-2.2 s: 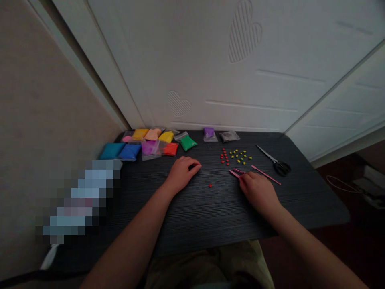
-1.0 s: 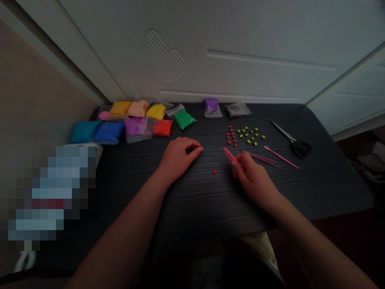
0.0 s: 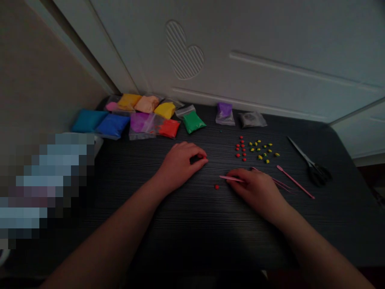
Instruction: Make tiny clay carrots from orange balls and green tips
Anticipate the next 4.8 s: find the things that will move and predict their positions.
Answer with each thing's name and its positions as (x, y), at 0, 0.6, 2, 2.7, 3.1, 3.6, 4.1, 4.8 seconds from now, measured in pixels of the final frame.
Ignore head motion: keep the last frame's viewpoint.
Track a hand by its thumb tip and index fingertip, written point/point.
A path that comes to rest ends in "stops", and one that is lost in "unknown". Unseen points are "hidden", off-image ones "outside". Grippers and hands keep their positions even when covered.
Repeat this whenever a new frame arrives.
pink plastic clay knife: (232, 179) (231, 177) (241, 179) (238, 180) (237, 180) (235, 179) stops
right hand: (233, 181)/(227, 178) (232, 179)/(227, 178) (246, 190)/(246, 188) (240, 188)/(245, 193) (237, 187)/(243, 193) (237, 187)/(243, 192) (236, 187)/(243, 193) (234, 185)/(241, 191)

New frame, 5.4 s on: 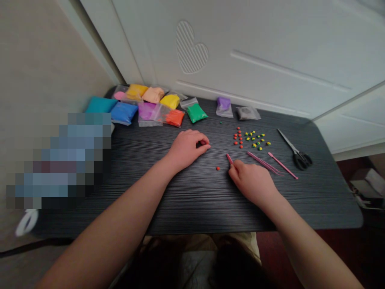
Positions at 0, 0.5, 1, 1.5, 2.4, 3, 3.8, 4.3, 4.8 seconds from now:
pink plastic clay knife: (230, 161) (231, 162) (230, 160) (235, 161) (233, 161) (232, 161) (232, 163) (232, 164) (234, 169)
right hand: (232, 167)/(237, 173) (232, 168)/(237, 174) (232, 166)/(237, 172) (238, 167)/(238, 168) (236, 169)/(233, 160) (235, 170)/(232, 160) (234, 168)/(231, 160) (235, 170)/(232, 163) (238, 176)/(234, 168)

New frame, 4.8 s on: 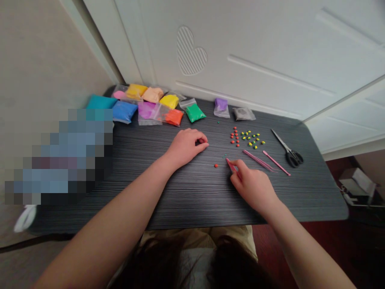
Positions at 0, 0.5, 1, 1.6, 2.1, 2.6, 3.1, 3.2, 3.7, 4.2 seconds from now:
pink plastic clay knife: (232, 167) (242, 182) (249, 171) stops
pink curved tweezers: (257, 160) (257, 160) (255, 157) (300, 126) (280, 128) (266, 132) (267, 132) (263, 132) stops
left hand: (208, 145)/(207, 145) (207, 145)/(207, 144) (207, 142)/(209, 141) (207, 144)/(207, 143) (203, 147)/(204, 143) (198, 151)/(203, 144) (198, 151)/(203, 144) stops
right hand: (235, 172)/(232, 166) (244, 187)/(239, 174) (260, 162)/(257, 156) (279, 133)/(279, 125) (266, 132)/(267, 134) (255, 138)/(254, 141) (252, 138)/(251, 137) (249, 139)/(249, 138) (247, 137)/(247, 136) (246, 136)/(245, 133)

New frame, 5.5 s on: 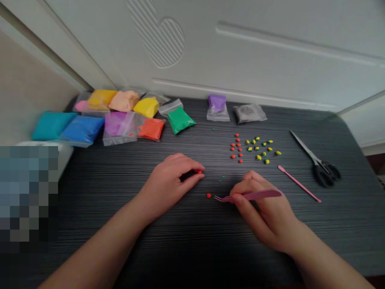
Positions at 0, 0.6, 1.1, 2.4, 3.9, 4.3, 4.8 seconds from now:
pink curved tweezers: (250, 196) (270, 168) (267, 176) (249, 201) (251, 190) (261, 192) (258, 216)
right hand: (238, 204)/(232, 203) (247, 176)/(244, 170) (244, 185)/(238, 180) (236, 199)/(233, 198) (240, 192)/(232, 178) (251, 189)/(243, 180) (249, 216)/(241, 213)

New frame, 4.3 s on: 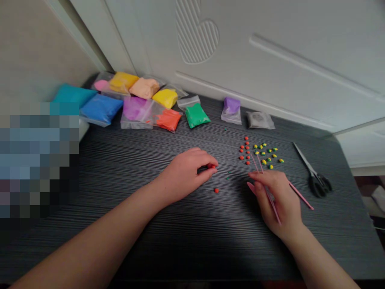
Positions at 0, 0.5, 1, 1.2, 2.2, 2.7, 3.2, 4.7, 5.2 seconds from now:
pink plastic clay knife: (251, 187) (251, 187) (251, 187) (251, 187) (251, 187) (251, 187) hidden (256, 193) (253, 192)
pink curved tweezers: (268, 191) (262, 214) (245, 203) (241, 199) (244, 202) (247, 209) (243, 202) (277, 202) (271, 204)
right hand: (258, 189)/(252, 179) (252, 212)/(247, 209) (234, 203)/(231, 198) (232, 202)/(230, 196) (233, 202)/(231, 198) (237, 210)/(234, 205) (233, 205)/(231, 199) (261, 201)/(267, 206) (258, 201)/(258, 206)

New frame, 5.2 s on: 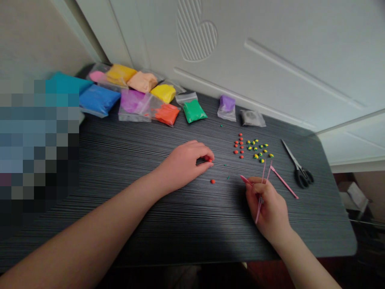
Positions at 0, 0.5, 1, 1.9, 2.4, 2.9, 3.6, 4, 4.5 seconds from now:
pink plastic clay knife: (247, 181) (248, 180) (251, 180) (237, 182) (234, 180) stops
pink curved tweezers: (262, 193) (269, 192) (272, 187) (253, 193) (250, 189) stops
right hand: (250, 191)/(251, 195) (247, 188)/(259, 190) (247, 190)/(256, 184) (242, 194)/(241, 194) (240, 191)/(245, 197) stops

